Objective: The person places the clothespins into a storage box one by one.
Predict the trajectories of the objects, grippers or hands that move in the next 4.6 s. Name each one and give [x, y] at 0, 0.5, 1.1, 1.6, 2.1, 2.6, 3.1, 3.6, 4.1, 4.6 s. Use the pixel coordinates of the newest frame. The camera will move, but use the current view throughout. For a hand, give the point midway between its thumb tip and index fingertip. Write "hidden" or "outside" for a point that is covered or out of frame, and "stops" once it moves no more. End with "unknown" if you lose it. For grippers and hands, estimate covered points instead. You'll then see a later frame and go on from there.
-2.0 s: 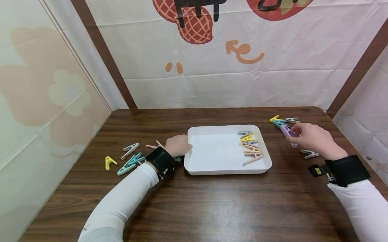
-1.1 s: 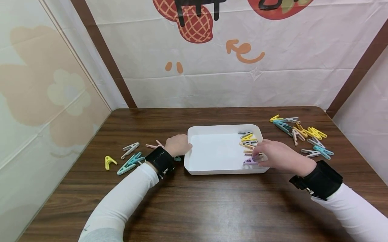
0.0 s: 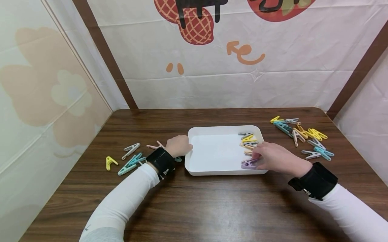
dark teal clothespin: [283, 128] [283, 128] [283, 128] [280, 127] [280, 127] [273, 121] [247, 119] [229, 133] [230, 138] [236, 137]
right hand: [246, 164] [263, 142] [280, 130] [277, 133] [276, 133] [268, 125] [242, 122] [224, 135] [227, 139] [233, 138]

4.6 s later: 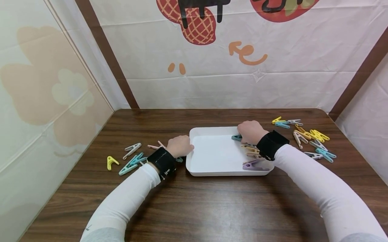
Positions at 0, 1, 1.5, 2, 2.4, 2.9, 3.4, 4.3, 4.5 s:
light blue clothespin: [282, 125] [282, 125] [279, 125] [278, 127] [274, 125] [263, 119] [234, 137] [238, 146] [239, 147]
right hand: [235, 139] [270, 123] [276, 129] [275, 129] [272, 128] [259, 122] [231, 140] [237, 145] [238, 134]

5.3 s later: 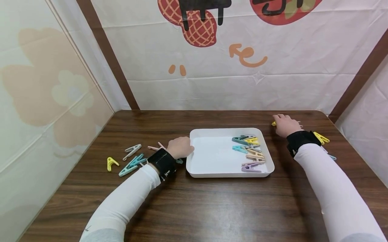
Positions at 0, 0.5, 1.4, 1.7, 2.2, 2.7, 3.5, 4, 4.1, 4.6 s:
yellow clothespin: [274, 124] [275, 123] [277, 126] [277, 126] [271, 113] [248, 123] [239, 156] [243, 157] stops
right hand: [267, 122] [272, 124] [276, 126] [276, 127] [267, 116] [246, 127] [238, 156] [240, 158] [241, 157] [258, 126]

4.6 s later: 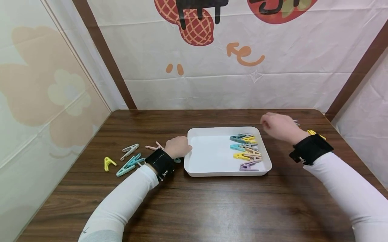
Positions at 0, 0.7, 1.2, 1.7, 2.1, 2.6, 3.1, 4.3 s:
gray clothespin: [296, 122] [296, 122] [296, 122] [291, 125] [291, 124] [285, 115] [267, 112] [229, 157]
right hand: [256, 125] [289, 118] [290, 120] [288, 125] [288, 126] [281, 117] [264, 116] [227, 157]

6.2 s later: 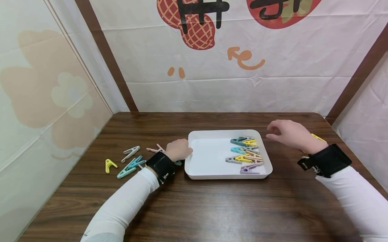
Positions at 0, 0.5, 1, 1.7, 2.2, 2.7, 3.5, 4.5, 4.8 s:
pale pink clothespin: [295, 141] [295, 141] [295, 142] [292, 138] [264, 138] [239, 157] [233, 170] stops
right hand: [259, 135] [287, 141] [292, 147] [288, 143] [262, 142] [236, 160] [228, 171] [233, 172] [230, 172]

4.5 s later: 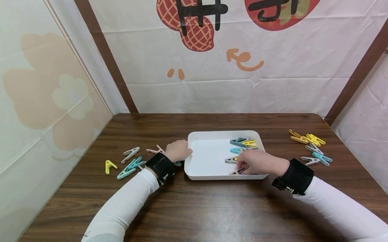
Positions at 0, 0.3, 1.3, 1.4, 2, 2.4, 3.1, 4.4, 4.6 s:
orange clothespin: [298, 137] [298, 137] [298, 137] [298, 137] [293, 135] [290, 135] [265, 123] [223, 163] [224, 163]
right hand: [232, 172] [229, 172] [273, 123] [279, 126] [286, 139] [283, 139] [259, 129] [216, 168] [217, 168]

